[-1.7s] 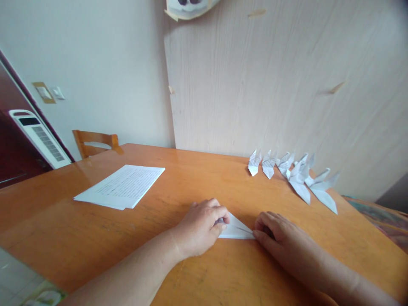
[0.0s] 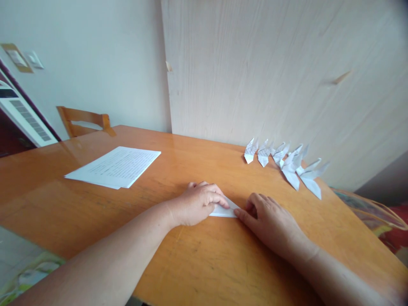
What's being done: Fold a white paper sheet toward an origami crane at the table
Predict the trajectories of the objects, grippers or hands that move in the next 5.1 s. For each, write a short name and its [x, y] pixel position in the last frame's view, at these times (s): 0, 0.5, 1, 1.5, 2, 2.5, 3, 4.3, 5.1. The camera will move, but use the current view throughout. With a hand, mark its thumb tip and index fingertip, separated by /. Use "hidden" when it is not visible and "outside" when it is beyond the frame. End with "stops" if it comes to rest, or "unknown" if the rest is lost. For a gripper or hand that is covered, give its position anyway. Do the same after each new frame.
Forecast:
left hand: [217, 204]/[229, 211] [220, 209]/[229, 211] [217, 207]/[229, 211] [222, 210]/[229, 213] [212, 205]/[230, 211] [212, 208]/[230, 210] [211, 207]/[229, 211] [215, 214]/[225, 201] [208, 213]/[224, 209]
right hand: [240, 211]/[250, 215] [240, 211]/[250, 214] [246, 212]/[251, 215] [237, 216]/[232, 219] [227, 233]/[221, 233] [222, 238]/[218, 226] [219, 238]/[210, 220] [218, 216]/[227, 213] [239, 217]/[245, 214]

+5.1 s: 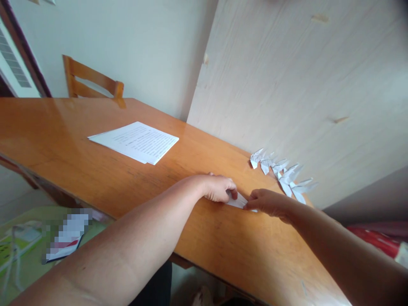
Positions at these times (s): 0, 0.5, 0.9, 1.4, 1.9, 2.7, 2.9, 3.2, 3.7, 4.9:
folded white origami paper: [237, 201] [237, 201] [238, 201] [239, 200] [239, 200] [239, 199] [238, 198] [239, 199] [238, 199] [257, 193]
left hand: [224, 201]/[236, 200] [226, 201]/[236, 201] [225, 200]/[236, 200] [224, 199]/[235, 200] [223, 199]/[236, 201] [223, 196]/[236, 201] [225, 191]/[234, 199] [231, 194]/[235, 199] [230, 187]/[230, 186] [257, 189]/[248, 188]
right hand: [247, 209]/[251, 208] [253, 211]/[257, 209] [256, 213]/[257, 210] [260, 214]/[259, 210] [262, 214]/[260, 209] [259, 205]/[257, 207] [258, 205]/[257, 206] [256, 205]/[255, 206] [254, 199]/[251, 194] [263, 190]/[255, 195]

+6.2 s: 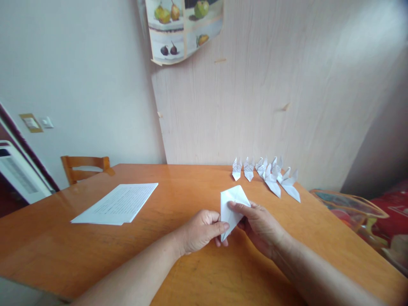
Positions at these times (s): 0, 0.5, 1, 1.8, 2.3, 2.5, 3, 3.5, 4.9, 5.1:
folded white origami paper: [232, 209] [234, 206] [226, 215] [223, 202] [224, 219] [225, 222] [225, 224] [224, 220] stops
left hand: [233, 226]/[229, 236] [234, 231]/[231, 237] [217, 204]/[214, 209] [214, 204]/[212, 203] [213, 227]/[218, 227] [215, 232]/[219, 231] [218, 238]/[219, 238] [220, 229]/[218, 233] [217, 224]/[228, 223] [219, 224]/[228, 224]
right hand: [232, 204]/[232, 209] [233, 202]/[235, 206] [226, 211]/[226, 217] [230, 209]/[229, 207] [241, 228]/[234, 227] [238, 233]/[235, 233] [237, 240]/[237, 243] [233, 229]/[238, 236] [234, 227]/[236, 226] [234, 227]/[237, 228]

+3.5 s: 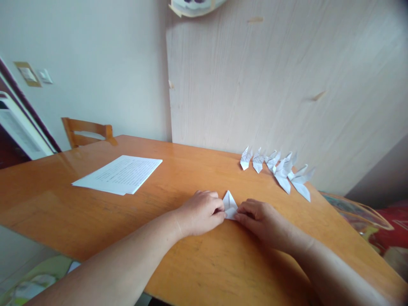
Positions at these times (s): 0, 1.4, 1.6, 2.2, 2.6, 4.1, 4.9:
left hand: [224, 214]/[221, 218] [221, 209]/[232, 210] stops
right hand: [238, 216]/[242, 223] [238, 215]/[240, 214] [238, 215]/[240, 216] [232, 217]/[239, 213] stops

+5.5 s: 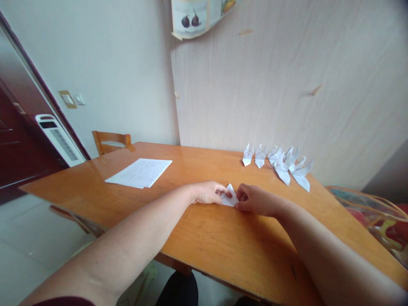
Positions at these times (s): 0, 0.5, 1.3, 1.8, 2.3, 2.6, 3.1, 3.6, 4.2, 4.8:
folded white origami paper: [229, 196] [229, 197] [229, 198] [229, 197] [236, 183] [228, 185] [229, 181] [232, 195] stops
left hand: [221, 206]/[233, 200] [217, 205]/[232, 199] [213, 204]/[230, 200] [220, 206]/[222, 201] [227, 191]/[223, 184] [237, 197]/[234, 185] [224, 184]/[229, 177] [225, 200]/[234, 196] [224, 195]/[228, 194] [225, 193]/[228, 193]
right hand: [240, 208]/[239, 201] [239, 209]/[240, 202] [240, 209]/[241, 203] [238, 208]/[240, 202] [238, 188]/[241, 191] [234, 180]/[231, 192] [244, 173]/[234, 189] [241, 183]/[241, 194] [239, 200]/[236, 194] [241, 198]/[234, 198]

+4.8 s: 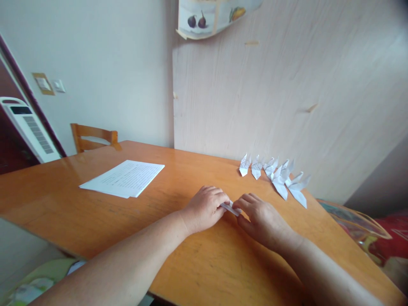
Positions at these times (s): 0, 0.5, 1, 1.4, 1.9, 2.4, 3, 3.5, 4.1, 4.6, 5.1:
left hand: [224, 208]/[228, 208] [220, 217]/[222, 220] [220, 218]/[221, 220] [223, 212]/[216, 219] [223, 211]/[218, 214] [222, 211]/[229, 207] [223, 212]/[232, 211] [223, 211]/[232, 211] [223, 211]/[232, 211] [223, 212]/[232, 211] [231, 215]/[231, 215]
right hand: [242, 215]/[235, 214] [242, 224]/[235, 226] [236, 220]/[235, 227] [233, 212]/[238, 218] [232, 210]/[241, 216] [233, 212]/[240, 216] [234, 213]/[240, 216] [236, 217]/[238, 215] [247, 219]/[240, 214] [238, 218]/[239, 213] [239, 218]/[240, 214]

